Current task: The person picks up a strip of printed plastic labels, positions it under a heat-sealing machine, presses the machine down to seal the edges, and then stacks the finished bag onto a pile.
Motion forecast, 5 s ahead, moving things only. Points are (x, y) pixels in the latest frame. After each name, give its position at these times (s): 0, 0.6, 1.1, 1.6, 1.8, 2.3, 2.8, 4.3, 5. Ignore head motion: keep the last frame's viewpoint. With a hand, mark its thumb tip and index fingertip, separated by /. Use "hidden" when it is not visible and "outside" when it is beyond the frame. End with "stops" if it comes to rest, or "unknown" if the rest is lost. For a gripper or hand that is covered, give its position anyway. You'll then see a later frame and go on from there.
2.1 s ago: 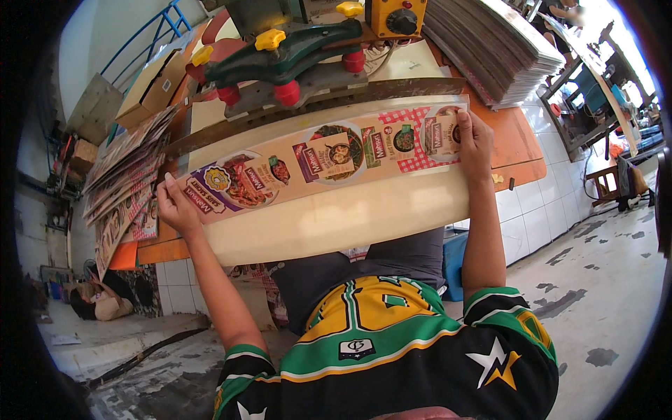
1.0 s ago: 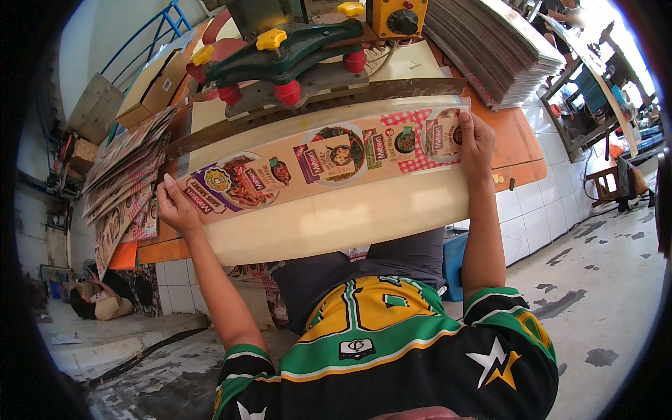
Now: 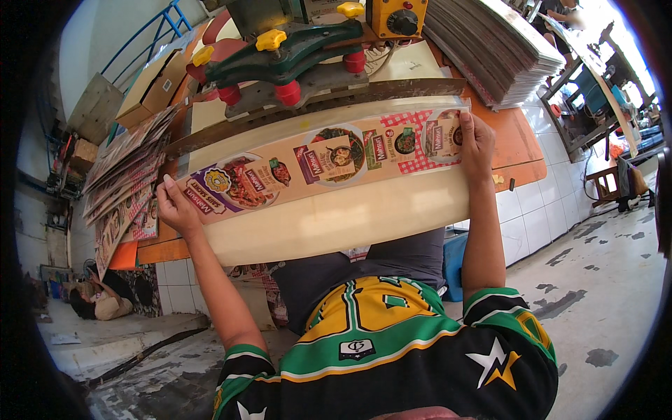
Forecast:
left hand: (167, 179)/(177, 185) (167, 179)/(178, 185) (167, 179)/(177, 186) (167, 179)/(177, 184) (167, 179)/(177, 184) (168, 181)/(177, 185) (164, 229)/(167, 210) outside (300, 252)/(314, 235)
right hand: (464, 112)/(459, 127) (465, 112)/(459, 127) (465, 112)/(458, 126) (468, 113)/(453, 119) (468, 112)/(453, 119) (456, 112)/(445, 110) (464, 109)/(454, 112) stops

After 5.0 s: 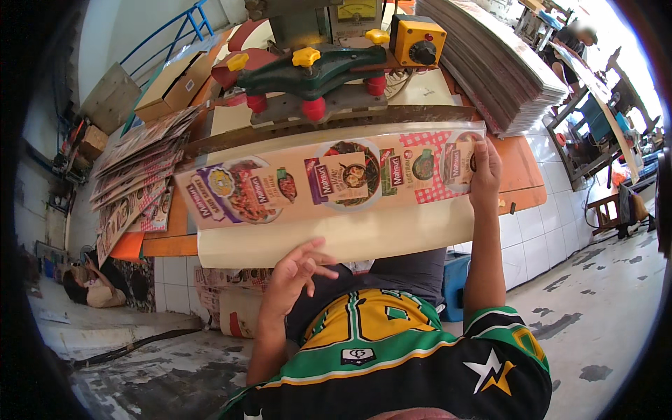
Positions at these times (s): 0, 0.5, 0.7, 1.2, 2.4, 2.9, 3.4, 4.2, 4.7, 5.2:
long printed Mahsuri label strip in clear plastic: (331, 176) (267, 248) (248, 264) (301, 193) (333, 185) (343, 181) (346, 177) (360, 191) (362, 183) (365, 179)
thin clear plastic offcut: hidden hidden hidden hidden hidden hidden (405, 129) (434, 168) (447, 122) (442, 116)
left hand: (311, 259)/(324, 245) (195, 270)/(195, 239) (170, 278)/(162, 243) (276, 191)/(261, 157) (333, 215)/(323, 180) (345, 206)/(337, 177) (344, 196)/(342, 176) (356, 218)/(355, 186) (356, 195)/(361, 177) (358, 192)/(367, 174)
right hand: (483, 142)/(464, 135) (457, 195)/(449, 203) (443, 196)/(439, 207) (393, 192)/(384, 161) (395, 167)/(406, 165) (409, 154)/(419, 153) (418, 140)/(422, 144) (452, 143)/(459, 176) (471, 135)/(469, 166) (465, 75)/(457, 103)

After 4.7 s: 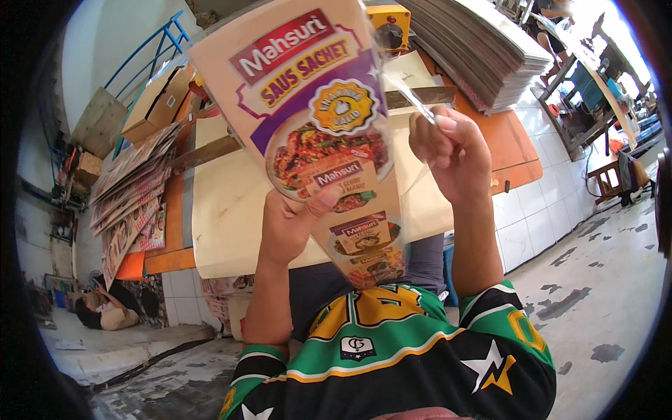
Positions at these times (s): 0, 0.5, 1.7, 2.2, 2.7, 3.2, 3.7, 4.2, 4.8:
long printed Mahsuri label strip in clear plastic: (338, 178) (341, 175) (358, 176) (355, 177) (351, 171) (349, 165) (345, 166) (322, 176) (293, 187)
thin clear plastic offcut: (418, 105) (406, 100) (417, 63) (423, 32) (404, 47) hidden hidden hidden hidden
left hand: (332, 192)/(338, 173) (334, 189)/(343, 169) (351, 185)/(359, 184) (345, 186)/(353, 181) (344, 186)/(352, 185) (302, 128)/(312, 101) (308, 96)/(314, 88) (240, 114)/(252, 101) (280, 201)/(285, 186)
right hand: (445, 116)/(448, 149) (426, 53)/(420, 84) outside/(445, 14) outside/(414, 13) outside outside outside/(374, 9) (348, 78)/(351, 95) (355, 176)/(353, 192)

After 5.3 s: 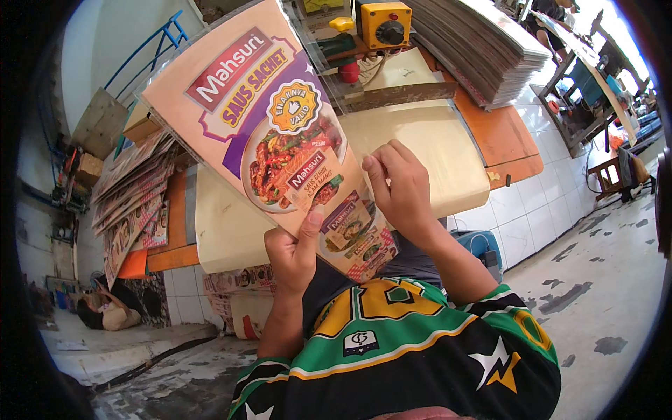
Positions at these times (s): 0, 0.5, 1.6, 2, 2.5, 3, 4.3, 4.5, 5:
long printed Mahsuri label strip in clear plastic: (311, 178) (294, 185) (268, 212) (266, 224) (278, 229) (281, 224) (278, 223) (277, 237) (256, 221)
thin clear plastic offcut: hidden hidden hidden hidden hidden (278, 159) (265, 155) (255, 147) (208, 159)
left hand: (316, 215)/(319, 209) (296, 216)/(299, 205) (240, 232)/(238, 211) (321, 255)/(299, 225) (336, 259)/(319, 232) (336, 254)/(321, 233) (331, 247)/(310, 223) (333, 254)/(307, 226) (289, 240)/(264, 215)
right hand: (373, 158)/(381, 162) (367, 190)/(369, 197) (376, 206)/(376, 213) (367, 203)/(368, 205) (384, 187)/(379, 197) (372, 195)/(381, 195) (386, 173)/(393, 177) (403, 154)/(413, 156) (398, 177)/(395, 186)

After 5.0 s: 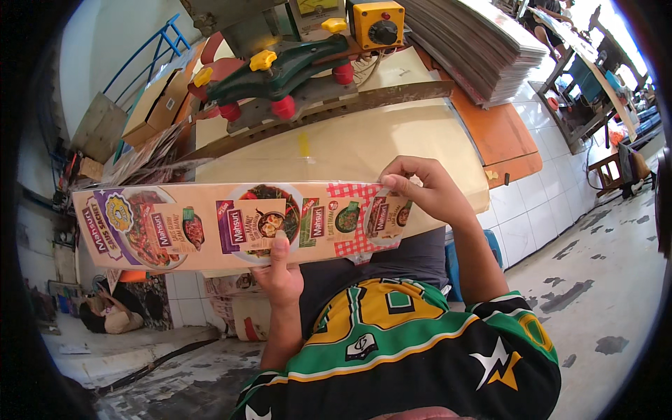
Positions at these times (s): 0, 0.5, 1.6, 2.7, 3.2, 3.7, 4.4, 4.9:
long printed Mahsuri label strip in clear plastic: (247, 224) (248, 225) (244, 230) (222, 248) (235, 265) (235, 212) (230, 222) (238, 241)
thin clear plastic offcut: (200, 164) hidden hidden (155, 193) (257, 121) (272, 163) (280, 156) hidden
left hand: (280, 242)/(256, 217) (286, 242)/(260, 219) (282, 245)/(262, 224) (344, 249)/(340, 231) (363, 247)/(361, 233) (332, 238)/(326, 220) (331, 240)/(320, 220) (346, 261)/(344, 246)
right hand: (388, 177)/(386, 186) (378, 176)/(380, 180) (368, 176)/(372, 180) (363, 179)/(364, 183) (394, 134)/(395, 136) (388, 144)/(385, 166) (381, 160)/(387, 166) (412, 123)/(416, 125)

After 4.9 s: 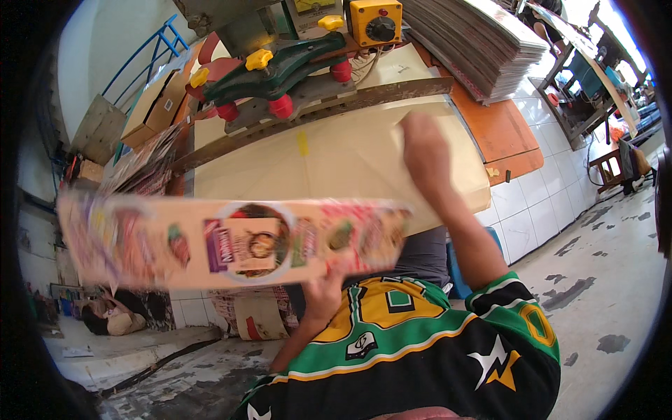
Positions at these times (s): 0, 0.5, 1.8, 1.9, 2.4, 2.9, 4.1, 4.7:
long printed Mahsuri label strip in clear plastic: (239, 244) (268, 239) (393, 182) (391, 185) (351, 228) (418, 176) (399, 165) (306, 176)
thin clear plastic offcut: hidden hidden hidden hidden (170, 218) (124, 284) hidden hidden
left hand: (348, 261)/(346, 247) (370, 259)/(372, 247) (239, 166)/(255, 168) (239, 165)/(252, 171) (161, 212)/(169, 212) (118, 289)/(126, 284) (194, 317)/(196, 311) (311, 291)/(304, 261)
right hand: (412, 122)/(416, 123) (373, 196)/(374, 187) (475, 144)/(497, 139) (466, 161)/(493, 145) (430, 230)/(471, 209) (495, 184)/(528, 171) (487, 167)/(497, 159) (432, 186)/(435, 179)

